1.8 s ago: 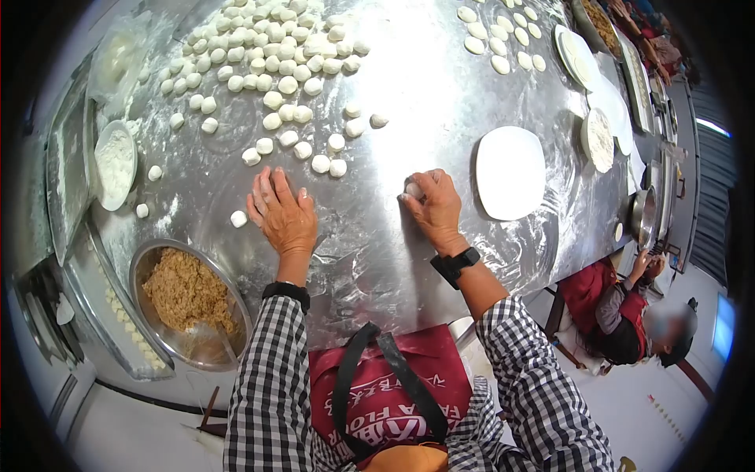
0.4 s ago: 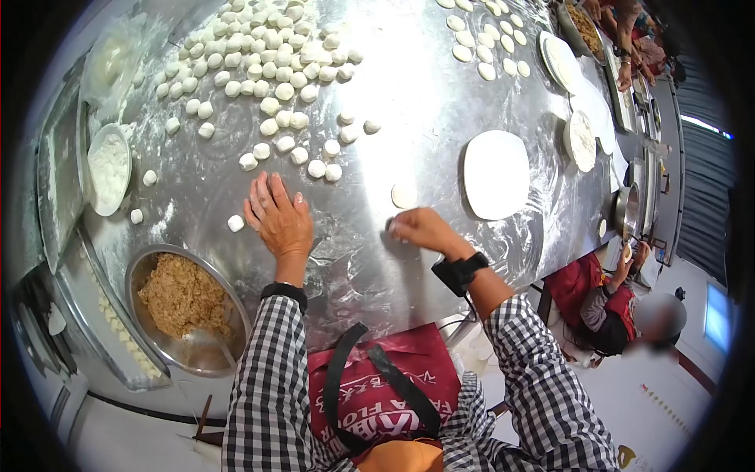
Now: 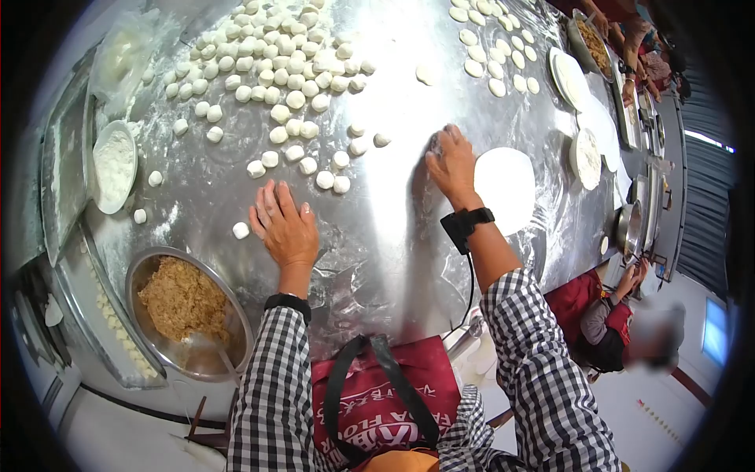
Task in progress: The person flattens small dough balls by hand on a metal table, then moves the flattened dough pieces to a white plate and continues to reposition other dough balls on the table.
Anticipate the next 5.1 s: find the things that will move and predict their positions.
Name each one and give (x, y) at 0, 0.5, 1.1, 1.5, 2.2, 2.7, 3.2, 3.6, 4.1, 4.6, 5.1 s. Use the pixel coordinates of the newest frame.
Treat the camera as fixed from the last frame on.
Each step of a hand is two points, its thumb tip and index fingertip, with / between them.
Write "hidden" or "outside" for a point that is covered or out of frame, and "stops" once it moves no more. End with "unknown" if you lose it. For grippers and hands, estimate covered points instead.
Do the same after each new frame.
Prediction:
white dough piece: (382, 139) (381, 145) (425, 174) (423, 171) (420, 165) (478, 79) stops
white dough piece: (356, 130) (356, 130) (356, 130) (356, 130) (356, 130) (356, 130) (424, 170) (422, 172) (421, 173) (419, 175) (496, 104)
white dough piece: (357, 146) (357, 146) (357, 146) (357, 146) (357, 146) (357, 146) (357, 146) (357, 146) (357, 146) (357, 146) (387, 156)
right hand: (432, 155)/(437, 143) (390, 151)/(384, 136) (419, 181)/(426, 163) (397, 146)/(406, 120) (437, 143)/(419, 146) (376, 145)/(363, 123) (422, 179)/(422, 166) (390, 151)/(403, 121) (384, 150)/(395, 116) (409, 186)/(403, 179) (394, 162)/(388, 147)

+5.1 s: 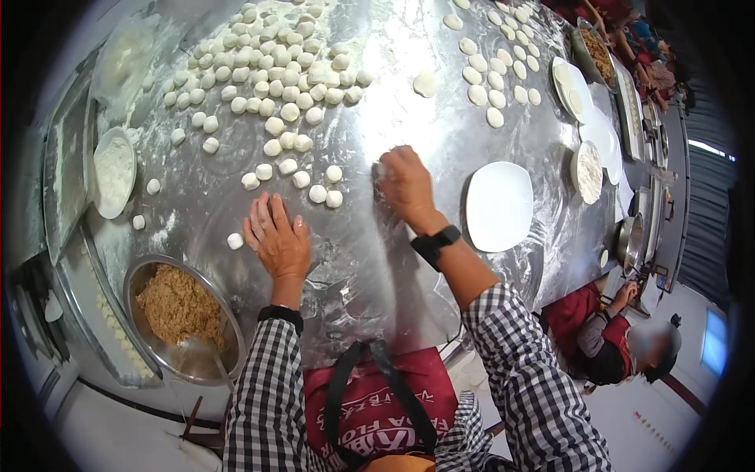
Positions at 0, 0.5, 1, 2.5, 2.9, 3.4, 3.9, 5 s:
white dough piece: (380, 172) (410, 186) hidden (455, 76) stops
right hand: (388, 176)/(382, 161) (397, 186)/(406, 165) (369, 169)/(380, 134) (370, 175)/(354, 160) (418, 201)/(417, 182) (409, 195)/(413, 178) (417, 193)/(421, 174) (393, 152)/(405, 129)

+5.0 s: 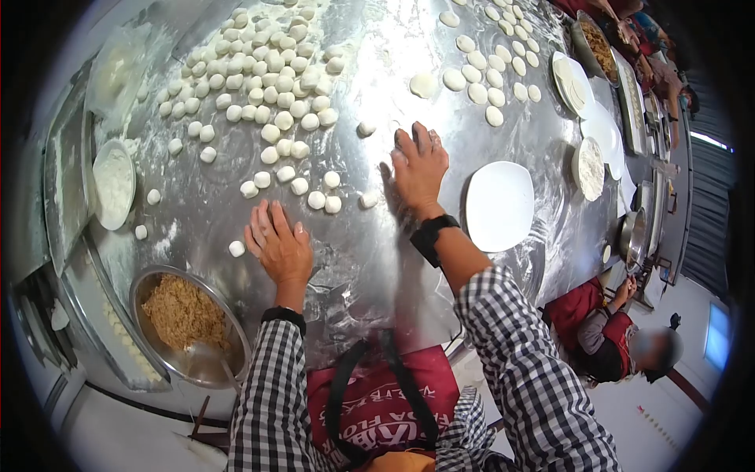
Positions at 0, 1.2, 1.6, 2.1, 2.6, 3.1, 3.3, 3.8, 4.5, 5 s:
white dough piece: (366, 129) (406, 182) (407, 182) (408, 183) (409, 183) (444, 103) stops
white dough piece: (369, 199) (369, 199) (369, 199) (369, 199) (369, 199) (368, 192) (404, 196) (406, 193) stops
right hand: (391, 154)/(402, 131) (408, 190)/(409, 173) (396, 167)/(404, 145) (378, 155)/(390, 123) (394, 196)/(392, 204) (372, 212)/(364, 194) (402, 203)/(402, 190) (368, 170)/(379, 140) (410, 200)/(408, 181) (410, 201)/(410, 180)

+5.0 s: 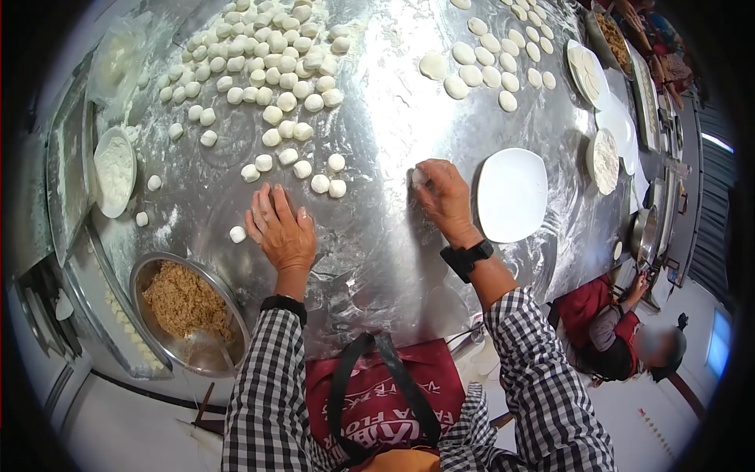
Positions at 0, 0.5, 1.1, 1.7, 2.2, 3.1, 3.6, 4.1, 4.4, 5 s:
white dough piece: (420, 176) (418, 176) (414, 182) (412, 186) (477, 104) stops
white dough piece: (336, 162) (336, 162) (336, 162) (336, 162) (335, 167) hidden hidden hidden (453, 105) (459, 100)
right hand: (419, 186)/(419, 164) (414, 176)/(420, 154) (379, 161)/(393, 122) (416, 168)/(402, 171) (354, 176)/(333, 159) (392, 143)/(402, 116) (382, 142)/(398, 108) (387, 172)/(391, 153) (434, 152)/(442, 135) (289, 87)/(292, 58)

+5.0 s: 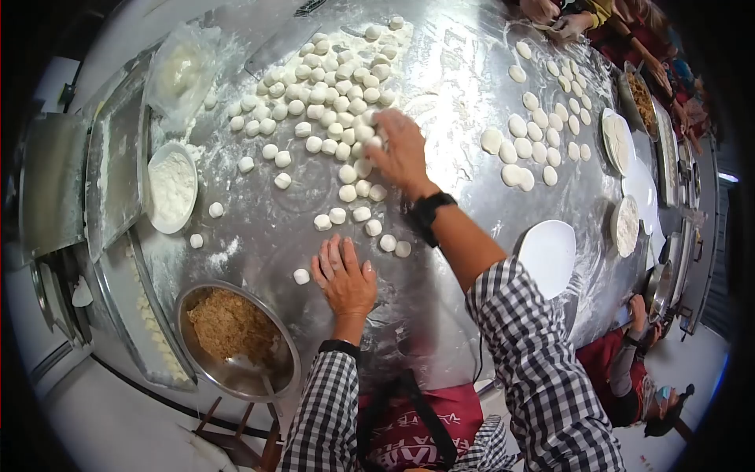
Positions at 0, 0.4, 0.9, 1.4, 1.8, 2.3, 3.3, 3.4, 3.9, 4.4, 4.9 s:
white dough piece: hidden (437, 244) (458, 260) (464, 261) (477, 271) (481, 241) hidden hidden hidden (483, 246) (504, 192)
white dough piece: hidden (433, 242) (461, 267) stops
right hand: (370, 148)/(375, 120) (445, 257)/(444, 238) (459, 274)/(465, 253) (465, 265)/(471, 255) (479, 281)/(481, 262) (483, 258)/(487, 241) (488, 217)/(496, 203) (479, 216)/(493, 199) (469, 217)/(492, 195) (479, 268)/(475, 266) (460, 231)/(454, 220)

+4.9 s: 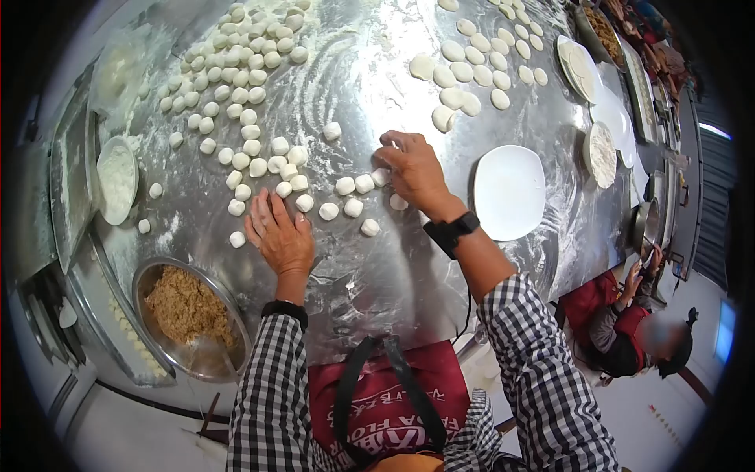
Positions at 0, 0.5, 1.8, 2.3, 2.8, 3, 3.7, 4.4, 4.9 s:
white dough piece: (444, 118) (444, 118) (444, 118) (442, 116) (411, 133) (409, 133) (438, 113) (466, 95) (466, 95)
white dough piece: (385, 157) (418, 167) hidden (421, 177) (421, 177) (421, 177) (421, 177) (421, 177) (427, 141)
right hand: (393, 162)/(384, 150) (414, 173)/(414, 158) (379, 157)/(385, 120) (442, 120)/(457, 110) (420, 132)/(426, 123) (412, 115)/(416, 98) (376, 120)/(379, 88) (442, 124)/(439, 111) (421, 134)/(420, 130)

